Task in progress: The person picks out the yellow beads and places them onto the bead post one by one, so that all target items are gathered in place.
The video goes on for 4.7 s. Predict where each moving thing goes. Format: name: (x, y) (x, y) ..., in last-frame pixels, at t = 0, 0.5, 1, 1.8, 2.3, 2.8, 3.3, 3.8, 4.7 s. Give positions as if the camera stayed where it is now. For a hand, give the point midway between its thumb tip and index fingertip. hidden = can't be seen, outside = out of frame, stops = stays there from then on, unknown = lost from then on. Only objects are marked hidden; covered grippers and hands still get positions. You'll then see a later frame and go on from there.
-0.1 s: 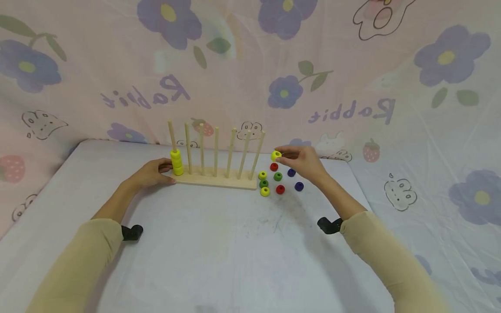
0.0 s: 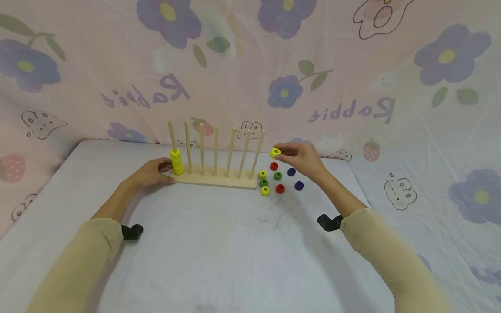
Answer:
yellow bead: (275, 153) (274, 139) (271, 128) (248, 119) (233, 116) (218, 114) (203, 114) (187, 114) (168, 117)
right hand: (277, 153) (277, 139) (273, 127) (250, 118) (233, 114) (219, 114) (202, 113) (188, 113) (168, 116)

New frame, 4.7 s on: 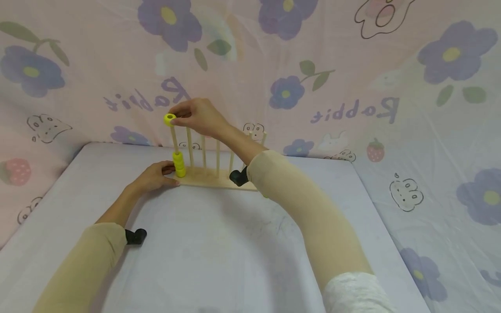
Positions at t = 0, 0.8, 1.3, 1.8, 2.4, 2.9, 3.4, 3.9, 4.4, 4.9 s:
yellow bead: (170, 119) (171, 125) (177, 150) stops
right hand: (170, 118) (172, 123) (175, 117) (195, 111) (224, 114) (245, 119) (266, 125) (278, 137) (278, 152) (275, 165)

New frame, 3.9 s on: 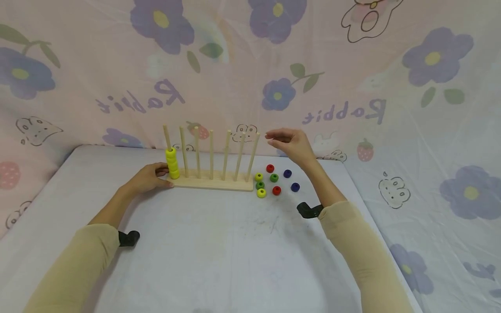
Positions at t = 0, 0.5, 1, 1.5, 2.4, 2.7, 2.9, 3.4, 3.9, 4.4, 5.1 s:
yellow bead: (259, 177) (259, 177) (259, 177) (259, 177) (257, 177) (256, 176) (256, 177) (256, 174) (259, 166) (264, 156) (266, 140)
right hand: (270, 138) (270, 153) (268, 166) (264, 172) (261, 175) (258, 175) (256, 175) (259, 171) (260, 165) (265, 155) (268, 140)

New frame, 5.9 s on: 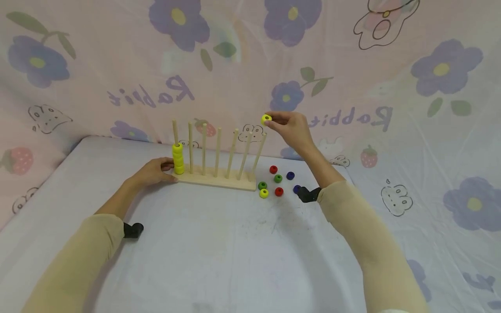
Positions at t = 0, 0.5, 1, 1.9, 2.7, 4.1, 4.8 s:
yellow bead: (266, 119) (243, 113) (217, 111) (181, 109) (172, 119) (176, 142) (176, 142)
right hand: (266, 118) (242, 113) (218, 111) (180, 107) (173, 117) (197, 109) (223, 114)

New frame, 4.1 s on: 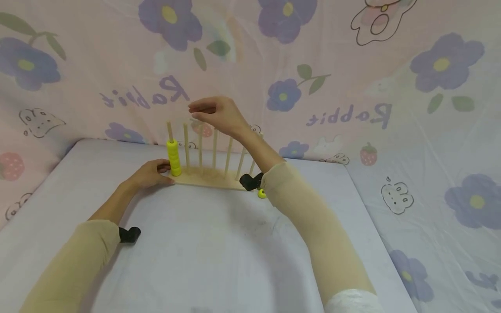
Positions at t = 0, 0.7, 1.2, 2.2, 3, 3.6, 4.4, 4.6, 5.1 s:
right hand: (191, 110) (218, 115) (240, 117) (274, 138) (278, 166) (272, 183) (268, 194) (266, 195) (261, 196)

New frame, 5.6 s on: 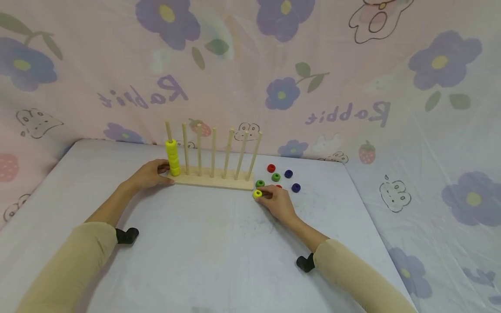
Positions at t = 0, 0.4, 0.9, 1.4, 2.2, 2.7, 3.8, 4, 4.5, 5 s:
yellow bead: (257, 194) (257, 194) (255, 189) (254, 181) (242, 163) (236, 144) (209, 115) (202, 113) (186, 111) (172, 113)
right hand: (259, 195) (260, 195) (257, 191) (255, 184) (243, 164) (237, 145) (209, 115) (202, 113) (185, 110) (172, 113)

